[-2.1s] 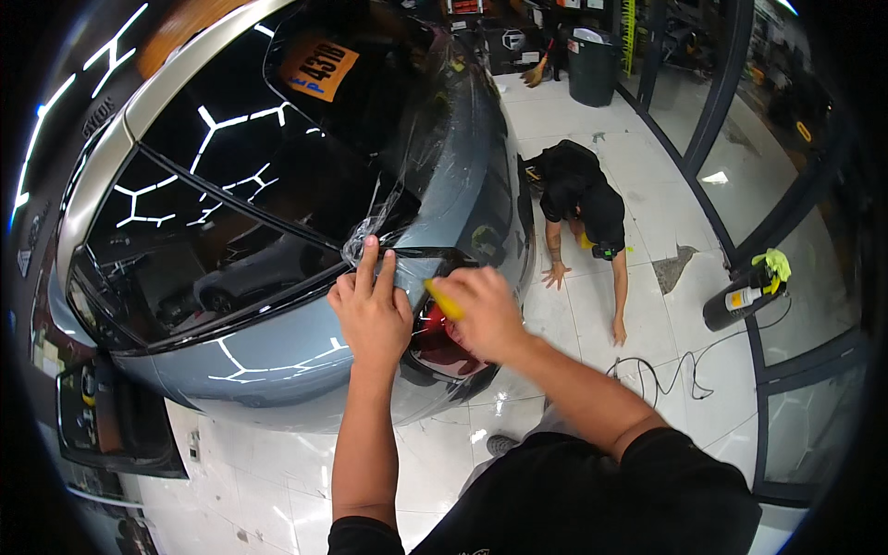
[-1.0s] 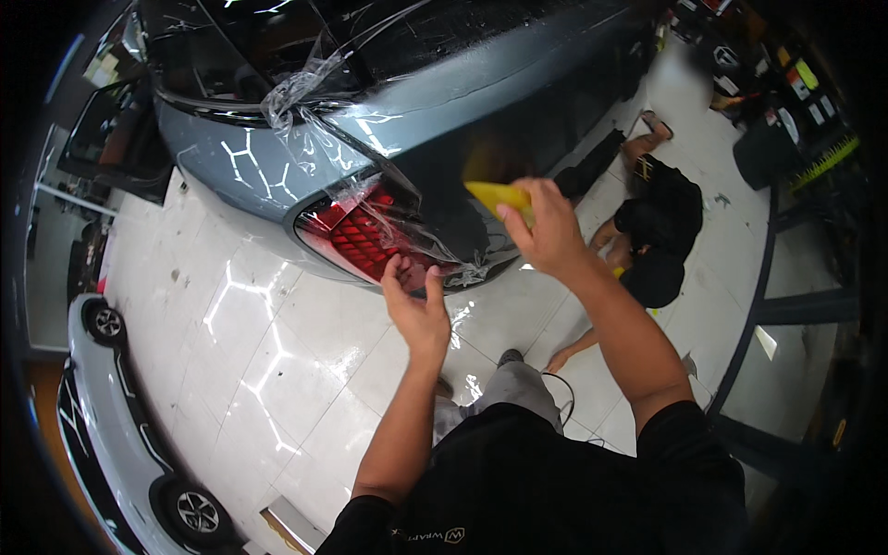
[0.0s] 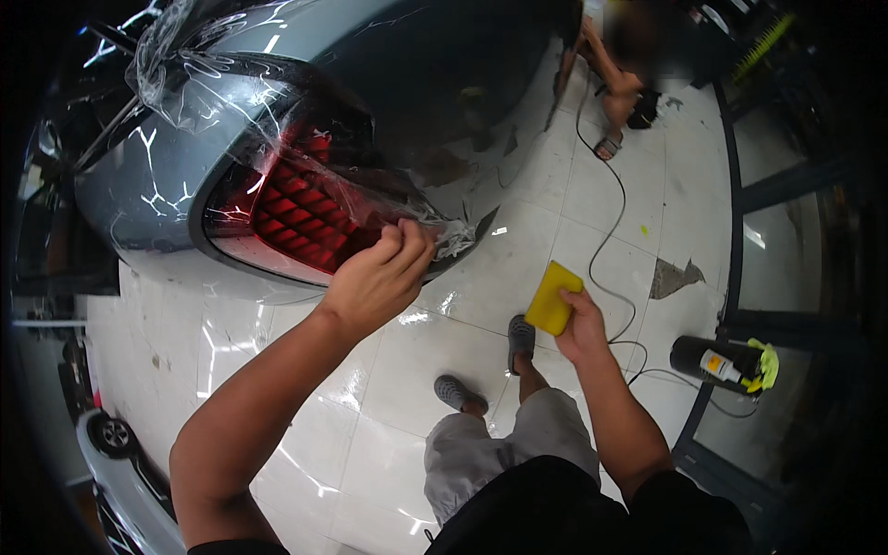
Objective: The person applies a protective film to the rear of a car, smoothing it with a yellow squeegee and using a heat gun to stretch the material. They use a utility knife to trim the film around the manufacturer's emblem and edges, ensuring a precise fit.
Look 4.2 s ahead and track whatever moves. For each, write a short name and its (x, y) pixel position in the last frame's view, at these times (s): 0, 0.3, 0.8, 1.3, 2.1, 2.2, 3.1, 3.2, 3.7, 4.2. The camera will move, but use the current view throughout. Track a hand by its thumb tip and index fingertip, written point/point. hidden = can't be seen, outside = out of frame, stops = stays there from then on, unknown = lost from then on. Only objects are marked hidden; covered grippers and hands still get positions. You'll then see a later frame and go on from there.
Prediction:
yellow squeegee: (554, 298) (563, 317) (553, 231) (472, 109) (452, 105) (457, 217) (529, 148) (490, 206) (600, 266) (515, 112)
clear protective film: (416, 111) (422, 95) (366, 117) (348, 134) (404, 105) (419, 71) (416, 87) (435, 60) stops
left hand: (407, 267)/(409, 235) (421, 262)/(424, 242) (426, 266)/(418, 262) (419, 265)/(413, 256) (425, 261)/(423, 253) (427, 261)/(425, 254) (427, 292)/(420, 272) (441, 319)/(433, 301) (462, 474)/(456, 473) (431, 356)/(426, 353)
right hand: (565, 292)/(559, 277) (577, 309)/(569, 293) (569, 220)/(560, 202) (477, 123)/(482, 95) (461, 114)/(479, 104) (479, 222)/(488, 214) (522, 178)/(508, 143) (492, 214)/(485, 190) (592, 272)/(589, 256) (539, 120)/(524, 79)

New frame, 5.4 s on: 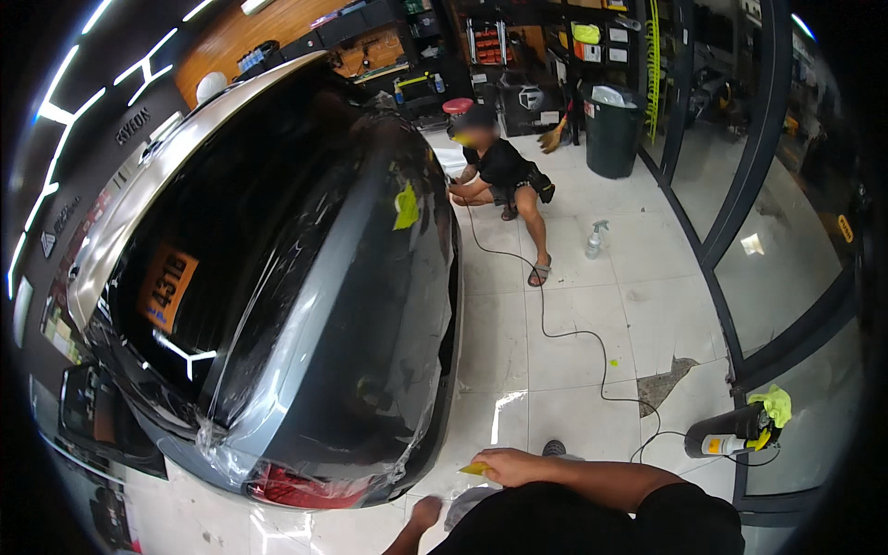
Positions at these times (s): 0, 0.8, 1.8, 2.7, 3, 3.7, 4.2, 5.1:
yellow squeegee: (476, 468) (527, 376) (599, 390) hidden hidden hidden hidden hidden
clear protective film: (368, 312) (368, 312) (368, 312) (368, 312) (368, 312) (391, 304) stops
left hand: (441, 507)/(441, 503) (542, 376)/(525, 373) (581, 371)/(588, 377) (560, 375)/(560, 385) (553, 382)/(551, 391) (370, 246)/(348, 235) (329, 191)/(322, 195) (327, 245)/(324, 237)
right hand: (484, 473)/(474, 467) (628, 399)/(634, 397) (617, 306)/(608, 314) (623, 280)/(624, 284) (511, 241)/(505, 243) (355, 155)/(339, 156) (350, 156)/(333, 159) (373, 160)/(367, 160)

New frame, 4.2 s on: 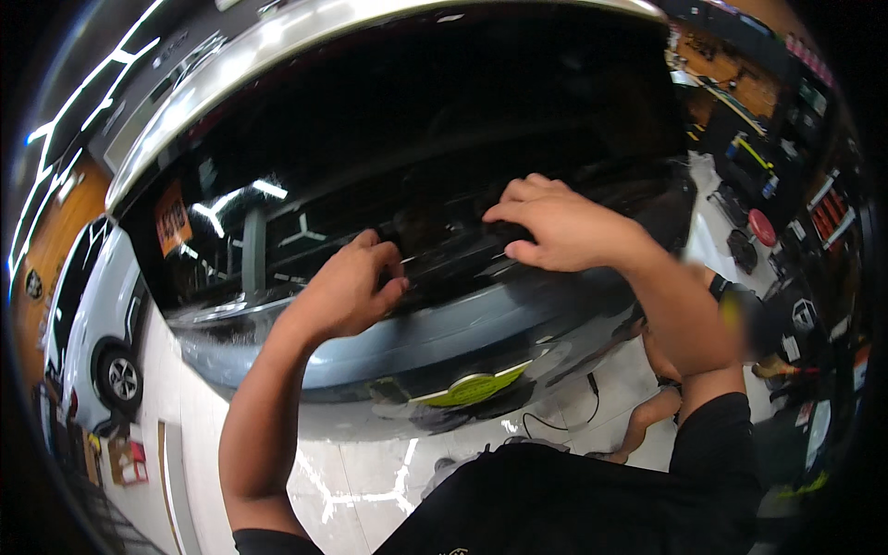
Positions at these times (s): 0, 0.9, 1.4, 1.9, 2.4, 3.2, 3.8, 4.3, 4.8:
clear protective film: (451, 340) (448, 350) (417, 356) (367, 361) (373, 378) (432, 344) stops
left hand: (399, 285)/(394, 273) (325, 341)/(325, 335) (244, 339)/(238, 326) (198, 344)/(197, 339) (191, 351)/(192, 342) (251, 376)/(243, 356) (376, 488)/(379, 483) (437, 443)/(435, 437) (477, 515)/(474, 510)
right hand: (515, 246)/(495, 218) (551, 279)/(544, 269) (471, 347)/(461, 322) (301, 388)/(294, 358) (256, 392)/(256, 361) (505, 340)/(517, 320) (519, 519)/(519, 521) outside outside

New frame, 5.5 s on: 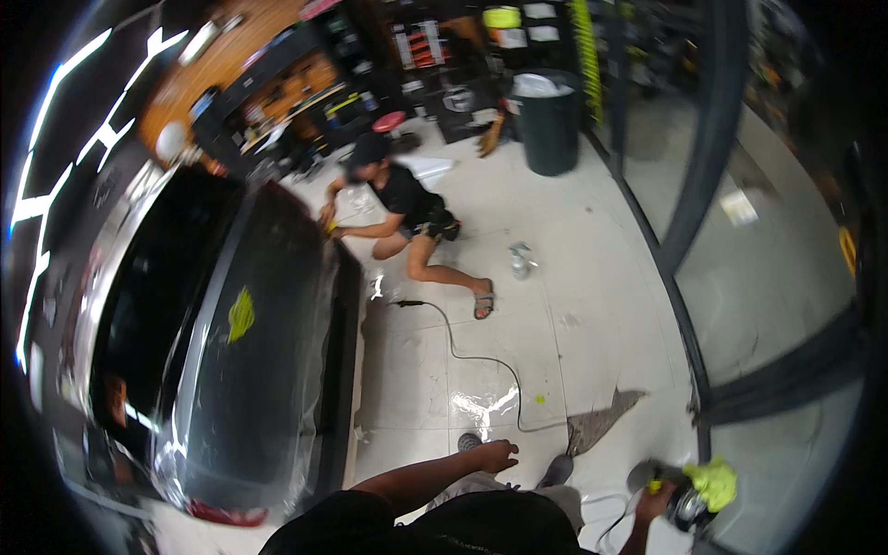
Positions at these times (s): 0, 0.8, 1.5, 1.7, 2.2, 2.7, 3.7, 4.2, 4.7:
spray bottle with yellow trigger head: (649, 495) (321, 339) (317, 276) (299, 308) (297, 339) (327, 390) (489, 498) (652, 454) (663, 512)
left hand: (515, 466)/(517, 454) (354, 369)/(354, 337) (225, 407)/(211, 406) (213, 418)/(196, 416) (203, 418)/(186, 414) (402, 459)/(400, 448) (473, 503)/(470, 497) (443, 502)/(442, 494) (420, 491)/(419, 489)
right hand: (649, 486)/(663, 483) (294, 305)/(294, 304) (302, 276)/(294, 258) (293, 319)/(279, 305) (289, 315)/(292, 303) (324, 375)/(328, 345) (480, 510)/(456, 468) (643, 455)/(650, 454) (648, 502)/(658, 503)

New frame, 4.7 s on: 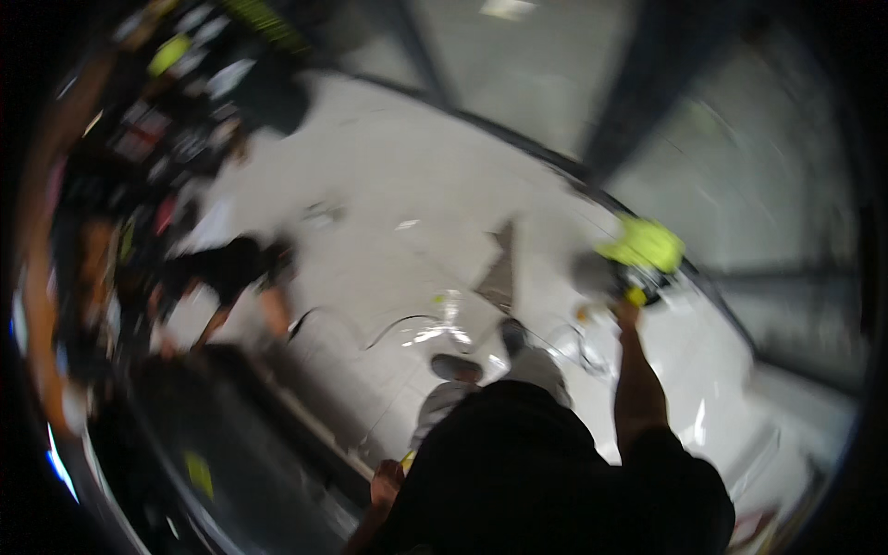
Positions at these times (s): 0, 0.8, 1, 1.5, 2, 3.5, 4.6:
yellow squeegee: (408, 462) (275, 409) (242, 452) (206, 434) (188, 408) hidden hidden
left hand: (389, 471)/(390, 469) (282, 435)/(292, 426) (252, 470)/(260, 462) (216, 518)/(206, 523) (222, 502)/(205, 511) (438, 467)/(439, 462) (362, 432)/(366, 419)
right hand: (595, 305)/(605, 297) (278, 406)/(271, 397) (241, 450)/(238, 448) (204, 433)/(201, 433) (186, 408)/(184, 407) (341, 403)/(345, 393) (312, 324)/(319, 324)

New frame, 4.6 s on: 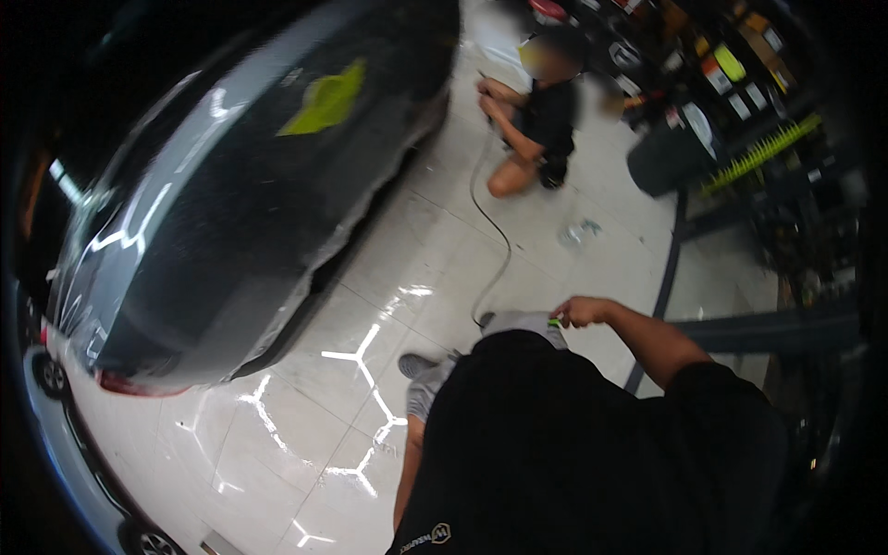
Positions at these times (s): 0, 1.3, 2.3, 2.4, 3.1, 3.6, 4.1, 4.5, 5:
lime green stick tool: (555, 322) (560, 233) hidden hidden hidden hidden hidden hidden hidden
utility knife: hidden (540, 249) (487, 300) (484, 307) (487, 327) (490, 302) (511, 344) (509, 316) (470, 463)
left hand: (426, 367)/(437, 364) (527, 236)/(530, 240) (491, 292)/(490, 283) (488, 300)/(484, 288) (491, 328)/(487, 316) (484, 296)/(489, 295) (502, 334)/(504, 336) (500, 311)/(499, 310) (462, 467)/(465, 467)
right hand: (569, 329)/(559, 326) (575, 257)/(561, 252) (592, 316)/(588, 313) (592, 315)/(588, 313) (597, 324)/(594, 324) (598, 315)/(595, 314) (604, 346)/(602, 343) (525, 325)/(507, 326) (484, 456)/(486, 453)

